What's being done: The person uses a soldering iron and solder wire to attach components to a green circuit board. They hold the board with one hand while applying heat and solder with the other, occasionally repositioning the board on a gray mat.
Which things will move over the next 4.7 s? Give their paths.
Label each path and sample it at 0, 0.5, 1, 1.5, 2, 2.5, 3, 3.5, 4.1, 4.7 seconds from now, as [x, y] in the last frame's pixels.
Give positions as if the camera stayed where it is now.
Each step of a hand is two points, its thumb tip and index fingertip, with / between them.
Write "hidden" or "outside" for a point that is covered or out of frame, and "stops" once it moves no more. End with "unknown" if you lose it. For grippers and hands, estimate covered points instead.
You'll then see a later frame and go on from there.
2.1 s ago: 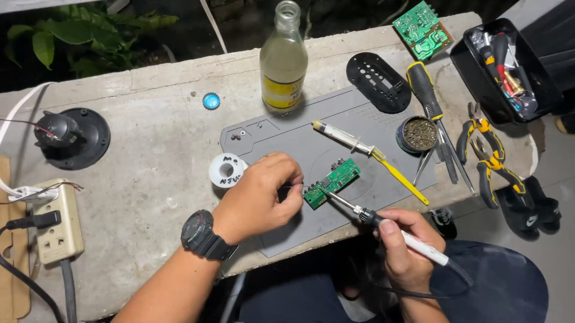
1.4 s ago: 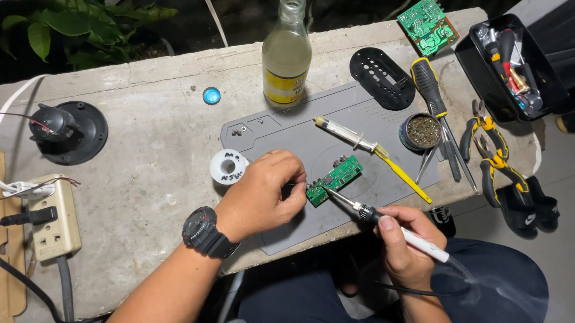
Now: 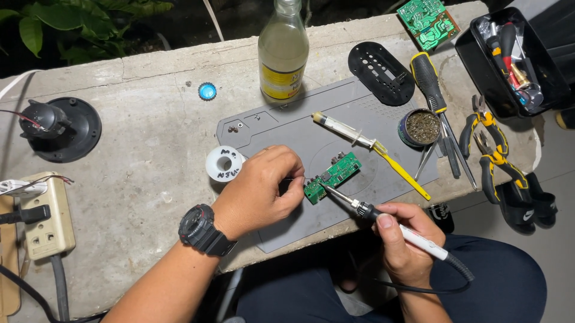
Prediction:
right hand: [383, 215]/[380, 209] [389, 215]/[386, 208] [372, 230]/[374, 218] [372, 229]/[375, 216] [373, 229]/[375, 216] [387, 224]/[387, 213] [388, 229]/[385, 220] [385, 226]/[383, 217] stops

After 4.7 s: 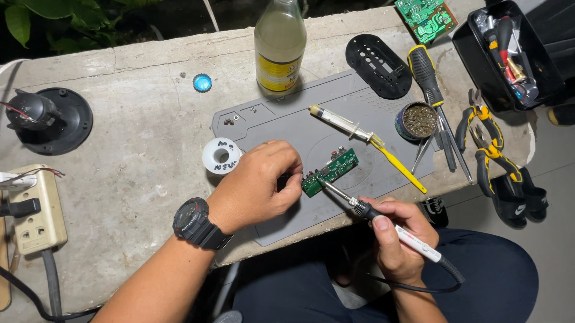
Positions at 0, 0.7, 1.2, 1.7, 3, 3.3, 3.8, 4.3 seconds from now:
right hand: [379, 218]/[377, 208] [374, 218]/[374, 207] [372, 218]/[373, 207] [386, 213]/[385, 202] [380, 206]/[377, 200] stops

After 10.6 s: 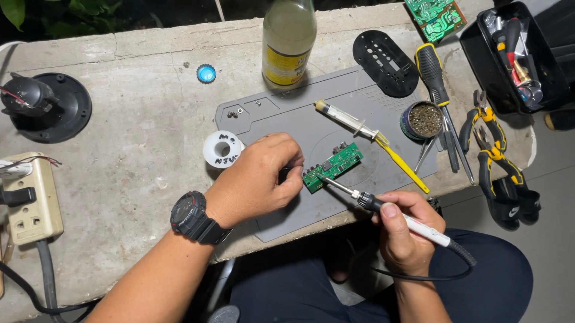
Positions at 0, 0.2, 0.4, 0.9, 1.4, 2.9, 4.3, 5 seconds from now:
narrow green circuit board: [332, 168] [332, 168] [332, 168] [332, 168] [332, 168] [349, 158] [311, 188] [297, 203]
white and black soldering iron: [385, 209] [381, 211] [380, 211] [381, 211] [395, 206] [488, 194] [436, 209] [396, 216]
thin silver solder wire: [290, 168] [291, 167] [290, 167] [291, 167] hidden hidden [279, 164] [279, 164]
left hand: [292, 170]/[293, 170] [294, 169]/[293, 170] [294, 170]/[293, 171] [294, 170]/[293, 171] [299, 158]/[298, 162] [357, 153]/[355, 144] [300, 190]/[291, 192] [280, 225]/[278, 195]
right hand: [387, 205]/[382, 199] [382, 207]/[378, 200] [380, 207]/[376, 200] [381, 206]/[377, 200] [403, 205]/[394, 197] [483, 193]/[487, 182] [456, 210]/[431, 199] [405, 212]/[394, 208]

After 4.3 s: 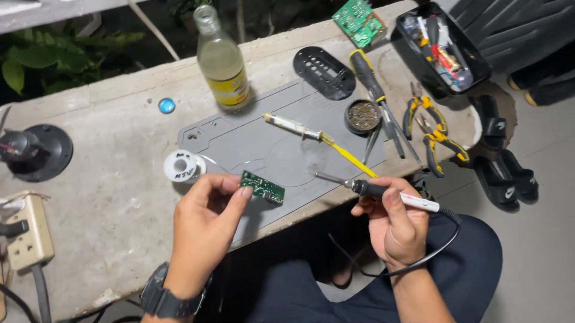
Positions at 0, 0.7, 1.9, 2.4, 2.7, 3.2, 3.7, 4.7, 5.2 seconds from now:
narrow green circuit board: [262, 188] [252, 203] [252, 204] [252, 205] [252, 206] [252, 202] [256, 206] stops
white and black soldering iron: [376, 191] [345, 203] [339, 204] [343, 204] [343, 206] [344, 205] [352, 198] [363, 210] [406, 151]
left hand: [246, 190]/[240, 192] [234, 223]/[231, 198] [233, 220]/[230, 200] [233, 220]/[230, 199] [233, 220]/[231, 201] [240, 224]/[229, 206] [254, 238]/[231, 223] [256, 235]/[240, 215] [255, 235]/[238, 219]
right hand: [391, 189]/[374, 184] [351, 198]/[345, 197] [343, 199]/[340, 201] [347, 200]/[344, 199] [348, 203]/[344, 201] [349, 201]/[345, 199] [355, 199]/[354, 190] [365, 209]/[365, 201] [401, 145]/[404, 139]

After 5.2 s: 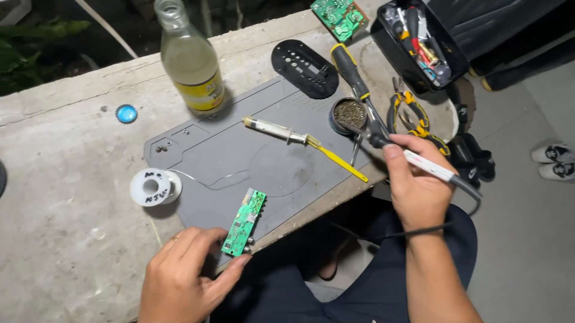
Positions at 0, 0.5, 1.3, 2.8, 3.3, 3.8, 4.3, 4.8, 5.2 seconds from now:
white and black soldering iron: [395, 151] [392, 192] [323, 235] [324, 231] [323, 232] [325, 233] [323, 232] [326, 230] [327, 230]
left hand: [245, 253]/[224, 238] [249, 255]/[225, 243] [262, 252]/[226, 256] stops
right hand: [391, 145]/[392, 139] [399, 194]/[393, 179] [319, 239]/[321, 223] [326, 233]/[324, 218] [324, 236]/[324, 218] [327, 238]/[326, 221] [326, 237]/[325, 220] [330, 235]/[328, 217] [330, 234]/[330, 218]

